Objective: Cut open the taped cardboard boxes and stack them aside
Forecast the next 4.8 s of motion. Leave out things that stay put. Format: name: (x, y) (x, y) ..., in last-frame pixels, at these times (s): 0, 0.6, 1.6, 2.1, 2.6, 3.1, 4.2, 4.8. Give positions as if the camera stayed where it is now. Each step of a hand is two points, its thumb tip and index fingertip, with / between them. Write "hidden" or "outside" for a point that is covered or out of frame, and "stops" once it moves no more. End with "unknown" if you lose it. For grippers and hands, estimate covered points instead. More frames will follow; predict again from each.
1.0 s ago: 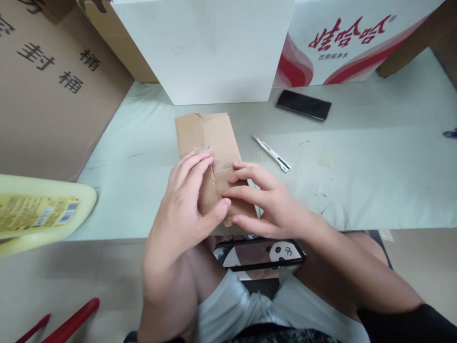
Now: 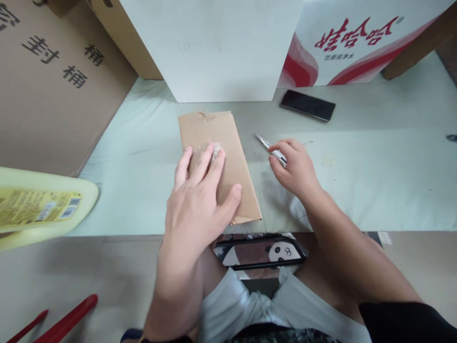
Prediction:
flat brown cardboard box: (218, 167) (223, 167) (245, 186) (250, 185) (250, 182) (245, 180) stops
white utility knife: (273, 151) (293, 126) (337, 154) (335, 178) (324, 196) (301, 202) (291, 219) (300, 214)
left hand: (234, 184)/(221, 152) (240, 186)/(228, 157) (248, 195)/(242, 174) (253, 204)/(248, 171) (263, 212)/(254, 170) (265, 211)/(255, 177) (275, 210)/(266, 174) (271, 212)/(267, 182)
right hand: (272, 158)/(266, 154) (289, 151)/(289, 133) (311, 191)/(311, 138) (308, 196)/(300, 164) (294, 194)/(287, 191) (278, 197)/(268, 191) (279, 205)/(274, 221) (286, 197)/(278, 213)

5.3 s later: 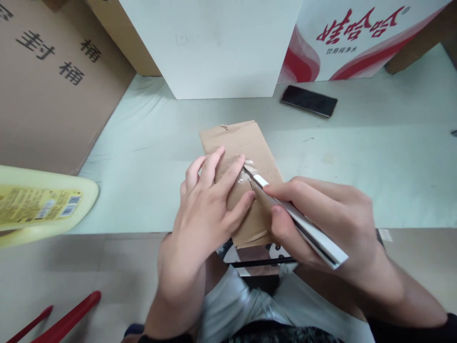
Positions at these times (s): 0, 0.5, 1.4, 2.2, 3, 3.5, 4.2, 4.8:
flat brown cardboard box: (244, 179) (245, 179) (255, 180) (255, 181) (254, 181) (253, 181) (251, 184) (255, 181)
white utility knife: (296, 217) (308, 232) hidden hidden hidden hidden hidden (275, 171)
left hand: (250, 191)/(240, 158) (251, 190)/(235, 151) (260, 205)/(263, 179) (269, 209)/(273, 183) (267, 208)/(257, 182) (268, 208)/(260, 182) (254, 191)/(221, 143) (261, 193)/(242, 156)
right hand: (279, 203)/(277, 219) (286, 211)/(278, 228) (366, 140)/(371, 123) (301, 167)/(321, 116) (286, 172)/(281, 146) (285, 169)/(279, 158) (295, 165)/(293, 154) (266, 179)/(247, 161)

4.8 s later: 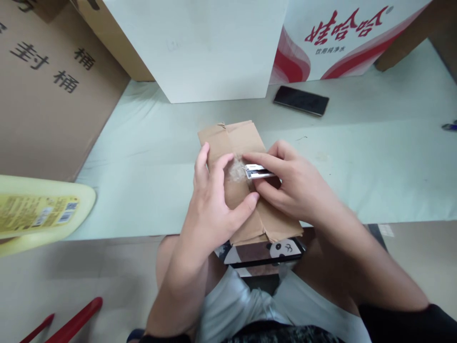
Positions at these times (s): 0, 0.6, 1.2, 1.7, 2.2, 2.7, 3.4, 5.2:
flat brown cardboard box: (247, 181) (239, 182) (236, 181) (254, 176) (203, 148) (239, 192) (231, 202) (198, 187)
white utility knife: (261, 171) (291, 142) (312, 178) stops
left hand: (254, 193)/(234, 158) (242, 187)/(213, 145) (233, 188)/(207, 143) (268, 244)/(234, 153) (160, 153)/(164, 154) (209, 179)/(205, 167) unknown
right hand: (259, 179)/(240, 162) (290, 156)/(291, 132) (276, 159)/(272, 144) (269, 162)/(262, 149) (282, 145)/(278, 129) (314, 154)/(269, 174) (283, 163)/(258, 172) (282, 181)/(267, 157)

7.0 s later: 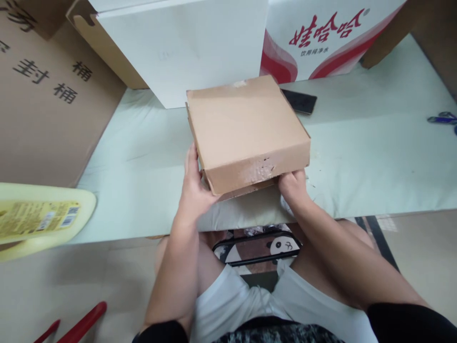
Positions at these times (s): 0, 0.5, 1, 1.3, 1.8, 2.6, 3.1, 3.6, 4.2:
flat brown cardboard box: (246, 136) (241, 134) (231, 130) (246, 141) (231, 143) (234, 144) (364, 64) (420, 30) (291, 85)
left hand: (230, 185)/(199, 143) (225, 190)/(187, 139) (153, 165)/(171, 146) (201, 175)/(170, 146) (198, 165)/(147, 140) (162, 155)/(149, 152) (162, 159)/(158, 156) (168, 160)/(170, 162) (136, 165)/(140, 171)
right hand: (276, 160)/(276, 149) (279, 159)/(273, 149) (282, 169)/(271, 150) (272, 186)/(270, 183) (281, 165)/(276, 165) (299, 166)/(299, 164) unknown

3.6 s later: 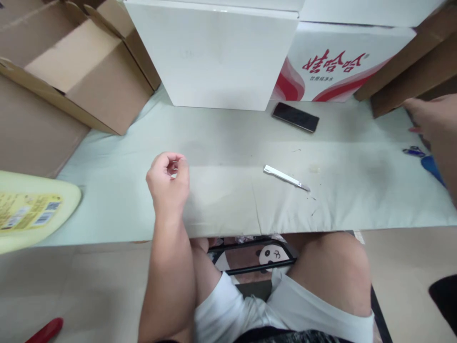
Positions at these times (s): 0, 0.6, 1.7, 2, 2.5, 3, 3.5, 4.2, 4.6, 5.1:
flat brown cardboard box: (414, 81) (340, 108) stops
small deep brown cardboard box: (79, 76) (79, 76) (79, 76) (79, 76) (79, 76) (76, 77) (164, 154) (201, 172) (204, 169) (212, 172)
left hand: (182, 159)/(184, 162) (150, 160)/(154, 168) (157, 157)/(160, 168) (158, 156)/(160, 168) (100, 172)/(111, 178) (76, 182)/(87, 186) (67, 178)/(76, 173) (143, 176)/(152, 180) (156, 179)/(171, 162) (211, 180)/(215, 163)
right hand: (391, 101)/(414, 103) (311, 141)/(311, 142) (274, 217)/(269, 213) (279, 217)/(273, 215) (185, 164)/(180, 158) (85, 119)/(55, 103) (213, 192)/(184, 199) (248, 210)/(247, 182) (239, 191)/(240, 169) (234, 211)/(219, 194)

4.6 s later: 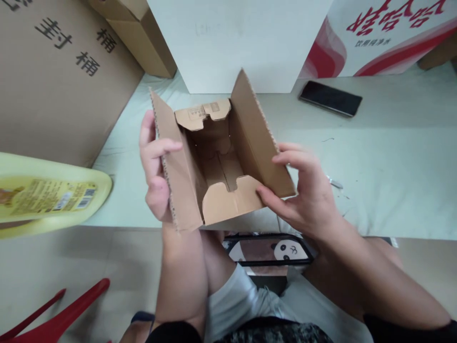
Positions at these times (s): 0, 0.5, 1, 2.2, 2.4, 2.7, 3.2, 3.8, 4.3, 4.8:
white utility knife: (334, 183) (334, 183) (334, 183) (334, 183) (334, 183) (334, 183) (334, 183) (334, 183) (334, 183) (301, 161)
small deep brown cardboard box: hidden (205, 183) (250, 166) (289, 181) (283, 193) hidden (341, 137) (327, 135) (338, 141) (324, 148)
left hand: (167, 172)/(186, 152) (229, 173)/(232, 154) (216, 173)/(230, 152) (206, 195)/(237, 172) (209, 202)/(235, 173) (239, 190)/(235, 157) (235, 154)/(237, 153) (236, 160)/(236, 158) (245, 186)/(252, 164) (250, 184)/(248, 161)
right hand: (260, 186)/(263, 160) (253, 208)/(236, 189) (270, 175)/(256, 159) unknown

